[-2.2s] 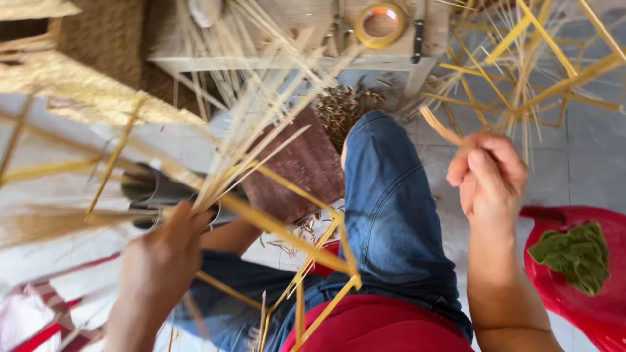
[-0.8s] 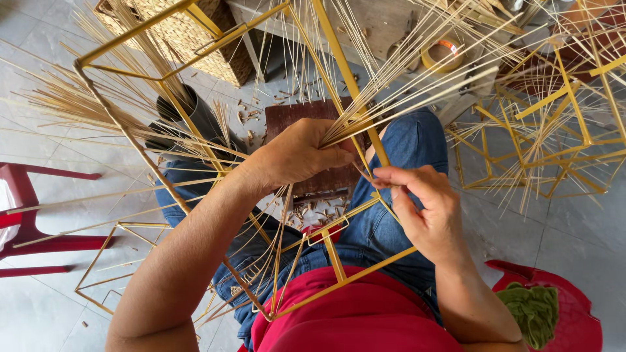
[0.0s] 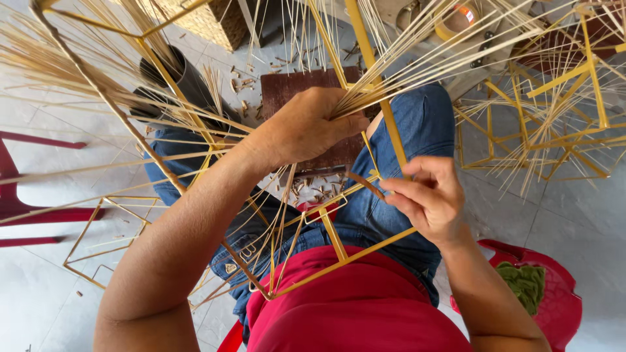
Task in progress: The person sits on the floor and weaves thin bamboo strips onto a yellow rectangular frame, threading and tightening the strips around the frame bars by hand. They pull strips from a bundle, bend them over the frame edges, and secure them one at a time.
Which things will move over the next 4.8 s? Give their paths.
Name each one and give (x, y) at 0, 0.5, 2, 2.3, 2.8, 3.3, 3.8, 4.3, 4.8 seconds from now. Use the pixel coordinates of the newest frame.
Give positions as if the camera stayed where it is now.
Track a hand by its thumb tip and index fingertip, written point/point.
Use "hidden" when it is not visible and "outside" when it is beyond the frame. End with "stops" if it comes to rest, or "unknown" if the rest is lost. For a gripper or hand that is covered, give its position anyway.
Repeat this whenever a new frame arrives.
yellow rectangular wire frame: (230, 132) (238, 126) (243, 127) (244, 124) (243, 125) (243, 127) (244, 124) (238, 125) (239, 128)
fanned bunch of thin bamboo strips: (342, 106) (358, 110) (375, 105) (379, 110) (399, 102) (394, 105) (392, 101) (388, 99) (387, 116)
short brown binding strip: (368, 185) (389, 216) (389, 126) (405, 133) (404, 96) (403, 104) (416, 95) (389, 89) (403, 110)
left hand: (365, 121)/(361, 115) (362, 119)/(349, 106) (384, 110)/(367, 91) (384, 120)/(366, 97) (394, 120)/(388, 107) (398, 116)/(386, 105) (401, 108)/(394, 93) (405, 108)/(399, 93) (406, 111)/(399, 113)
right hand: (388, 194)/(392, 182) (434, 198)/(408, 197) (399, 115)/(395, 102) (413, 149)/(419, 131) (415, 102)/(423, 107) (409, 96)/(428, 79) (409, 99)/(422, 85) (407, 98)/(419, 82) (406, 114)/(432, 103)

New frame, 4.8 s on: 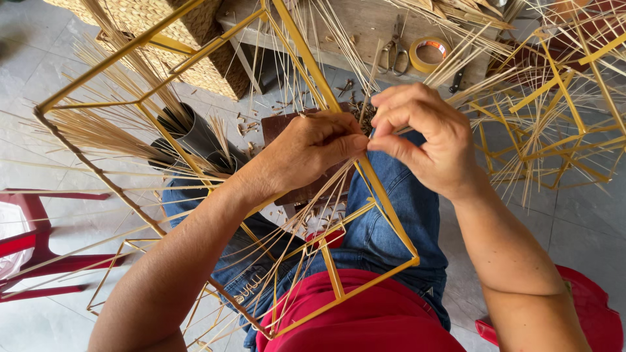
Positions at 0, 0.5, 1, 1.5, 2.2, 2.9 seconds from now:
yellow rectangular wire frame: (227, 168) (227, 167) (231, 169) (229, 170) (235, 163) (280, 155)
fanned bunch of thin bamboo strips: (352, 147) (350, 143) (351, 140) (351, 144) (351, 141) (340, 132)
short brown binding strip: (364, 141) (353, 140) (353, 130) (357, 143) (355, 139) (339, 132)
left hand: (366, 142)/(363, 143) (356, 146)/(355, 134) (351, 148)/(355, 135) (349, 153)/(340, 147) (348, 152)/(330, 144) (331, 168)/(324, 139)
right hand: (366, 144)/(384, 133) (367, 144)/(373, 137) (364, 133)/(359, 122) (371, 134)/(371, 130) (374, 117)/(379, 112) (394, 247)/(390, 253)

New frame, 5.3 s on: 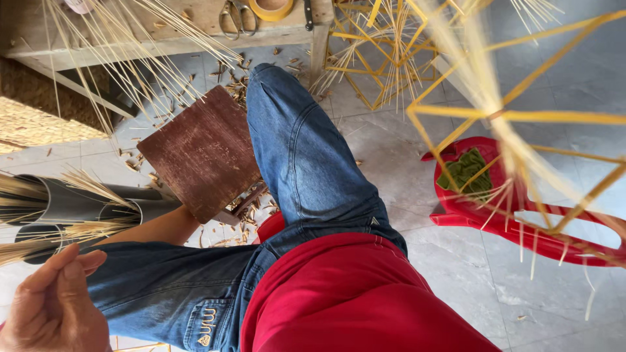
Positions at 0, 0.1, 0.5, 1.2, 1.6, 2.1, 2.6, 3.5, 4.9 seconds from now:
yellow rectangular wire frame: hidden (515, 165) (442, 157) (405, 133) (428, 144) stops
fanned bunch of thin bamboo strips: hidden (440, 152) (360, 152) (345, 122) (371, 168) hidden hidden hidden hidden
short brown binding strip: hidden (439, 152) (357, 149) (344, 119) hidden hidden hidden hidden hidden
bundle of long pale bamboo strips: (132, 49) (132, 49) (132, 49) (132, 49) (132, 49) (132, 49) (132, 49) outside outside
left hand: (77, 270)/(79, 263) (76, 269)/(77, 261) (125, 232)/(123, 225) (173, 198)/(172, 192) (160, 216)/(156, 207) (96, 135)/(62, 123) (69, 71)/(20, 77) (119, 32)/(133, 34) (177, 90)/(171, 83)

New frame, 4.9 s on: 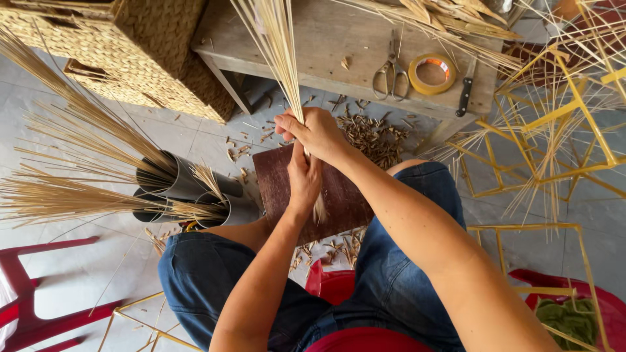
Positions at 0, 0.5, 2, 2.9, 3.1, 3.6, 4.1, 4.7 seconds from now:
bundle of long pale bamboo strips: (295, 110) (274, 153) (304, 170) stops
left hand: (318, 145)/(315, 135) (310, 193)/(320, 196) (304, 201)/(310, 201) (301, 200)/(305, 204) stops
right hand: (278, 119)/(281, 129) (288, 164)/(288, 162) (305, 169)/(305, 170) (305, 170)/(305, 172) (307, 168)/(308, 171) (307, 167)/(303, 164) (307, 167)/(308, 167) (309, 166)/(309, 164)

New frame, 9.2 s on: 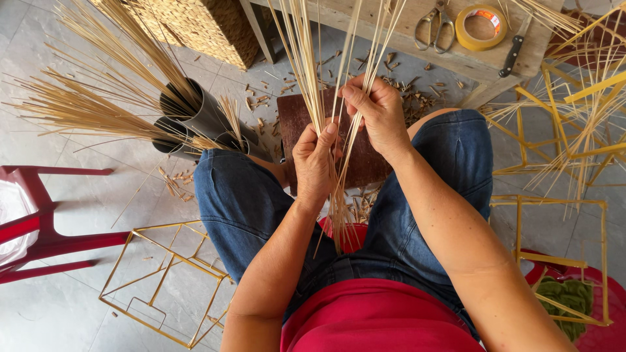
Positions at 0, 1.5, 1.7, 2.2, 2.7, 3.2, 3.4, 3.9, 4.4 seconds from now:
right hand: (348, 89)/(345, 94) (357, 83)/(343, 81) (354, 86)/(340, 83) (354, 86)/(348, 92) (345, 92)/(344, 93) (346, 93)/(346, 95) (348, 91)/(346, 94) (348, 91)/(341, 87) (353, 90)/(347, 91)

